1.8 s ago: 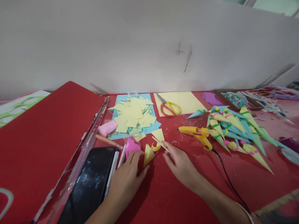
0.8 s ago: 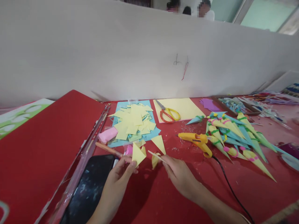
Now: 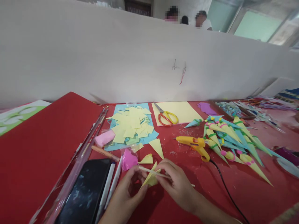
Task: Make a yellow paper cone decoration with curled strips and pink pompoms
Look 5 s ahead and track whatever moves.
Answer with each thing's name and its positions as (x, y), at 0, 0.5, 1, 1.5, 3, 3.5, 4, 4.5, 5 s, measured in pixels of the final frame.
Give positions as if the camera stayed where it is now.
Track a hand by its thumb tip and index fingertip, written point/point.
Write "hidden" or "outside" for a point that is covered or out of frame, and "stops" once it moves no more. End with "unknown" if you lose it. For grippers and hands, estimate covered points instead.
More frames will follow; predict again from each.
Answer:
thin wooden stick: (166, 177) (165, 178) (163, 172) (161, 174) (168, 181) (165, 176) (165, 182) (166, 185) (166, 186)
stack of yellow paper triangles: (151, 177) (152, 184) (148, 175) (146, 174) (150, 183) (154, 174) (153, 180) stops
left hand: (149, 183)/(149, 178) (152, 186)/(153, 182) (145, 174)/(146, 195) (137, 174)/(145, 188) (141, 191)/(151, 175) (147, 181)/(146, 201) (149, 184)/(148, 197) (149, 184)/(150, 198) (149, 183)/(144, 207)
right hand: (158, 176)/(154, 176) (157, 179)/(153, 178) (161, 176)/(157, 170) (156, 175)/(156, 181) (150, 189)/(154, 192) (156, 178)/(154, 183) (153, 185)/(150, 189) (153, 186)/(157, 197) (154, 188)/(151, 195)

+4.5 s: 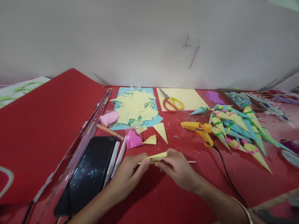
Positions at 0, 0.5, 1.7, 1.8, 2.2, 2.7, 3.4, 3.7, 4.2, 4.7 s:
stack of yellow paper triangles: (156, 157) (156, 159) (151, 159) (151, 158) (150, 160) (149, 163) (150, 165) (148, 165) (152, 162) (157, 163)
left hand: (151, 160)/(152, 172) (151, 159)/(145, 178) (150, 164)/(152, 176) (150, 165)/(154, 175) (150, 163)/(147, 177) (152, 164)/(157, 169) (154, 165)/(155, 177) (154, 162)/(156, 180) (144, 159)/(145, 171) (149, 160)/(147, 172)
right hand: (155, 161)/(157, 172) (156, 163)/(152, 170) (154, 163)/(152, 156) (154, 163)/(152, 159) (152, 167)/(155, 173) (152, 172)/(148, 166) (149, 170)/(155, 172) (149, 170)/(154, 170) (154, 166)/(157, 169) (154, 165)/(149, 166)

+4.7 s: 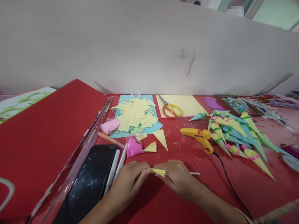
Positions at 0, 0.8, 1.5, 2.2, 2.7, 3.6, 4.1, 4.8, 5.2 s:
thin wooden stick: (169, 172) (170, 173) (173, 174) (176, 171) (175, 173) (172, 173) (174, 176) (174, 177) (182, 174)
stack of yellow paper triangles: (158, 172) (157, 172) (158, 179) (157, 177) (158, 174) (156, 170) (154, 176) (156, 178) (152, 175)
left hand: (150, 169)/(149, 181) (149, 169)/(141, 176) (149, 169)/(140, 180) (148, 164)/(138, 180) (148, 166)/(144, 178) (150, 169)/(147, 178) (152, 169)/(142, 190) (154, 171)/(142, 196) (153, 165)/(144, 194)
right hand: (156, 174)/(151, 175) (154, 173)/(155, 179) (159, 176)/(152, 171) (161, 174)/(151, 166) (160, 173)/(150, 168) (157, 173)/(152, 176) (157, 180)/(153, 173) (155, 182)/(153, 180) (157, 178)/(156, 172)

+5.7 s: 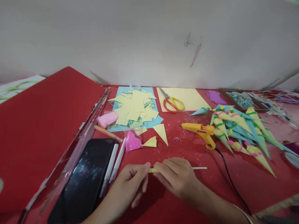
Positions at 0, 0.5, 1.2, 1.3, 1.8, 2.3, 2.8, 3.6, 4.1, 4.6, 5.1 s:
thin wooden stick: (177, 169) (170, 162) (171, 160) (170, 164) (170, 169) stops
stack of yellow paper triangles: (152, 170) (148, 158) (145, 171) (144, 173) (146, 168) (146, 164) (147, 165) (148, 168) (151, 170) (154, 162) (153, 156)
left hand: (153, 163)/(144, 190) (143, 160)/(143, 163) (142, 174)/(155, 165) (142, 174)/(157, 164) (141, 163)/(145, 149) (140, 159)/(141, 143) (142, 159)/(143, 143) (144, 162)/(146, 153) (144, 164)/(148, 172) (150, 171)/(150, 168) (140, 159)/(145, 158)
right hand: (156, 173)/(155, 170) (158, 165)/(153, 160) (161, 158)/(156, 151) (157, 165)/(152, 155) (150, 181)/(145, 161) (149, 177)/(145, 161) (151, 178)/(145, 160) (152, 180)/(143, 166) (156, 167)/(150, 172) (161, 161)/(163, 168) (165, 150)/(164, 154)

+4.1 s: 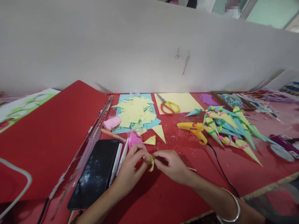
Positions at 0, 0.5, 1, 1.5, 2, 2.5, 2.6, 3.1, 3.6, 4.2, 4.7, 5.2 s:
stack of curled yellow paper triangles: (151, 141) (151, 141) (151, 141) (151, 141) (151, 141) (151, 141) (151, 141) (151, 141) (151, 141) (151, 139) (160, 152) (157, 151)
stack of yellow paper triangles: (151, 162) (154, 156) (153, 151) (155, 151) (151, 152) (154, 155) (154, 155) (158, 147) (158, 149) (158, 149) hidden hidden
left hand: (146, 158)/(149, 163) (150, 163)/(151, 162) (142, 154)/(146, 154) (147, 159)/(148, 155) (142, 154)/(146, 153) (144, 156)/(149, 155) (144, 156)/(149, 156) (143, 154)/(147, 150) (141, 151)/(144, 145) (142, 140)/(145, 141) (150, 152)/(156, 155) (150, 153)/(153, 152)
right hand: (156, 160)/(151, 164) (160, 155)/(162, 161) (163, 146)/(162, 149) (162, 147)/(162, 152) (161, 151)/(160, 152) (161, 155)/(164, 155) (161, 155)/(163, 156) (167, 147)/(168, 150) (164, 146)/(167, 149) (166, 144)/(167, 148) (164, 145)/(166, 148) (161, 152)/(164, 150)

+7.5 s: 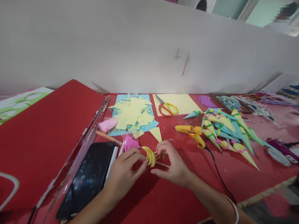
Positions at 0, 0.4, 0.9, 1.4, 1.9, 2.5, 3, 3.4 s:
stack of curled yellow paper triangles: (150, 156) (151, 155) (154, 154) (156, 157) (166, 152) (173, 151) (172, 149) (166, 153)
left hand: (145, 159)/(147, 163) (146, 160)/(148, 163) (143, 158)/(146, 158) (135, 153)/(138, 153) (146, 155)/(151, 154) (152, 149)/(154, 151) (152, 149)/(156, 151) (153, 151)/(158, 154)
right hand: (154, 170)/(158, 157) (159, 162)/(158, 156) (162, 152)/(161, 156) (163, 151)/(159, 154) (173, 146)/(168, 147) (179, 145)/(175, 147) (176, 142)/(173, 143) (170, 146)/(167, 147)

